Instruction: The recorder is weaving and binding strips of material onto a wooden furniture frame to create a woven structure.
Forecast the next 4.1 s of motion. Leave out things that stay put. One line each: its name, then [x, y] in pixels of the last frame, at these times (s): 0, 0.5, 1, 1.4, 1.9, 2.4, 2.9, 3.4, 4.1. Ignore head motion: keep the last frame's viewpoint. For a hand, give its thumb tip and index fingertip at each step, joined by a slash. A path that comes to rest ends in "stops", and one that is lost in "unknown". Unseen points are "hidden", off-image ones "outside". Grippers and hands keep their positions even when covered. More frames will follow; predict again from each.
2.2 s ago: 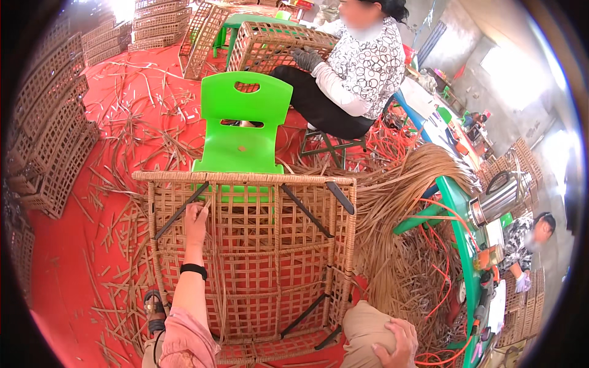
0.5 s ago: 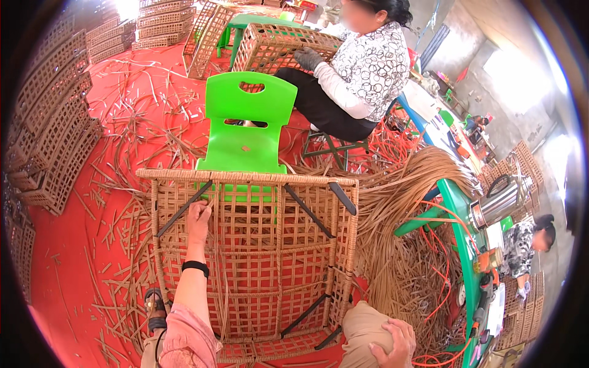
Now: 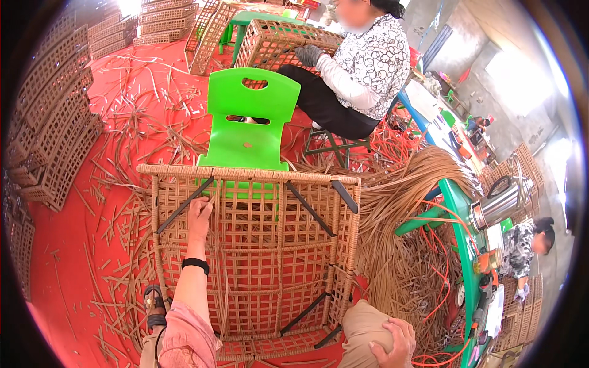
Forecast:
bunch of long tan weaving strips: [220, 262] [217, 267] [218, 264] [219, 272] [196, 231] [97, 230] [177, 286] [232, 257] [232, 263]
left hand: [209, 206]/[208, 210] [210, 191]/[210, 198] [195, 196]/[195, 204] [205, 210]/[212, 215] [127, 170]/[127, 162] [37, 226]/[26, 216] [110, 254]/[107, 241] [218, 183]/[218, 185] [217, 184]/[219, 184]
right hand: [375, 344]/[388, 326] [353, 312]/[354, 295] [221, 189]/[222, 194] [213, 184]/[216, 190] [215, 182]/[217, 187] [217, 187]/[220, 193] [222, 189]/[230, 190] [221, 188]/[226, 186] [228, 184]/[231, 185]

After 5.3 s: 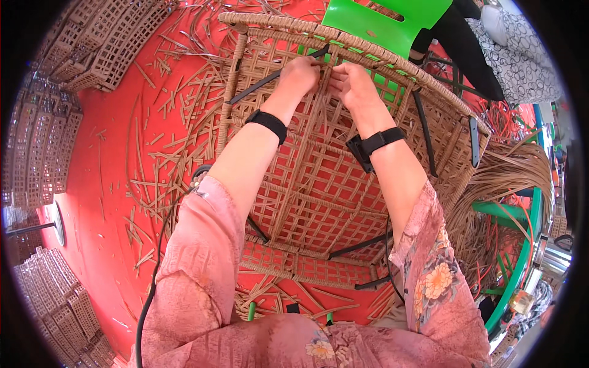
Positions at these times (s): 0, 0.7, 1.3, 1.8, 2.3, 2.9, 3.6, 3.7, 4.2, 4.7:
bunch of long tan weaving strips: [313, 124] [375, 126] [317, 149] [316, 136] [314, 136] [316, 125] [325, 127] [323, 125] [309, 115] [297, 112]
left hand: [318, 66]/[315, 65] [393, 194]/[366, 168] [338, 67]/[329, 68] [337, 68]/[337, 71] [321, 81]/[313, 73] [339, 85]/[334, 85] [333, 75]/[331, 76] [328, 77]/[325, 75] [337, 73]/[334, 79] [268, 88]/[261, 81]
right hand: [334, 65]/[329, 65] [336, 73]/[337, 68] [343, 76]/[335, 70] [346, 72]/[349, 70] [344, 73]/[344, 68] [338, 84]/[339, 75] [342, 85]/[346, 70] [336, 85]/[346, 70] [335, 74]/[334, 73] [330, 83]/[336, 75]

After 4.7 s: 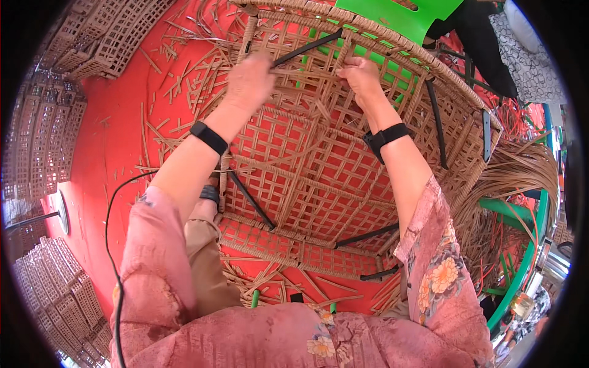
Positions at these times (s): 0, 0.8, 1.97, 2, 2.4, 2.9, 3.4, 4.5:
bunch of long tan weaving strips: [304, 97] [199, 38] [150, 71] [142, 72] [137, 82] [105, 126] [133, 160] [326, 136]
left hand: [275, 72]/[268, 64] [149, 14]/[133, 11] [61, 64]/[47, 66] unknown
right hand: [338, 68]/[344, 60] [332, 69]/[335, 66] [336, 71]/[341, 66] [334, 72]/[340, 66] [335, 72]/[344, 60] [324, 71]/[334, 59] [336, 70]/[341, 60] [345, 77]/[340, 72]

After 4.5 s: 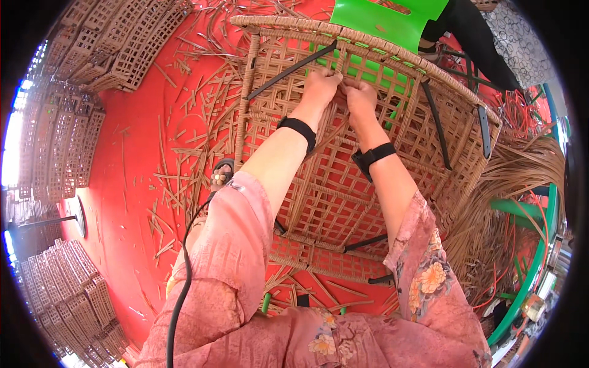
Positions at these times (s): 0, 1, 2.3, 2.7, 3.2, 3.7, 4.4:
bunch of long tan weaving strips: [327, 143] [298, 158] [322, 188] [328, 191] [365, 182] [341, 176] [308, 154]
left hand: [333, 72]/[335, 78] [355, 136]/[340, 129] [333, 85]/[335, 83] [330, 85]/[320, 86] [345, 314]/[340, 292] [333, 87]/[330, 88] [325, 90]/[317, 93]
right hand: [340, 85]/[335, 80] [327, 76]/[328, 79] [332, 91]/[338, 100] [328, 93]/[334, 101] [330, 92]/[332, 89] [336, 94]/[333, 88] [329, 97]/[323, 95]

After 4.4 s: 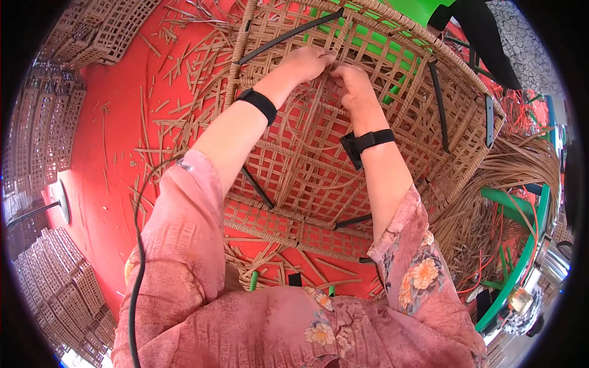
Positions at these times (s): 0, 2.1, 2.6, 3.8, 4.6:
bunch of long tan weaving strips: [308, 124] [305, 147] [302, 148] [287, 145] [314, 146]
left hand: [332, 59]/[322, 61] [335, 64]/[333, 67] [327, 66]/[321, 67] [258, 66]/[254, 63] [337, 72]/[333, 74]
right hand: [336, 66]/[330, 64] [342, 76]/[339, 73] [341, 68]/[335, 65] [337, 78]/[336, 76] [340, 79]/[347, 66]

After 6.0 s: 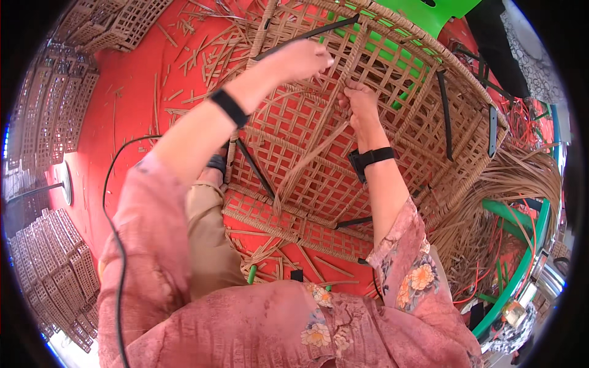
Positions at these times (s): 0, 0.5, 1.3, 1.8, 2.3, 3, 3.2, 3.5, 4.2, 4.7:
bunch of long tan weaving strips: [308, 158] [313, 202] [306, 198] [313, 156] [321, 122] [254, 163] [269, 166] [322, 144] [317, 131] [312, 139]
left hand: [332, 63]/[326, 65] [343, 79]/[339, 82] [349, 80]/[342, 83] [337, 78]/[334, 79] [312, 154]/[295, 150] [175, 161]/[174, 154] [288, 84]/[289, 84] [344, 84]/[340, 83] [337, 86]/[338, 80] [324, 106]/[314, 101]
right hand: [343, 85]/[340, 81] [350, 87]/[350, 88] [355, 86]/[352, 85] [345, 78]/[340, 77] [331, 80]/[338, 85] [342, 90]/[344, 83] [348, 93]/[347, 86] [348, 95]/[346, 89] [345, 91]/[358, 72] [346, 88]/[354, 83]

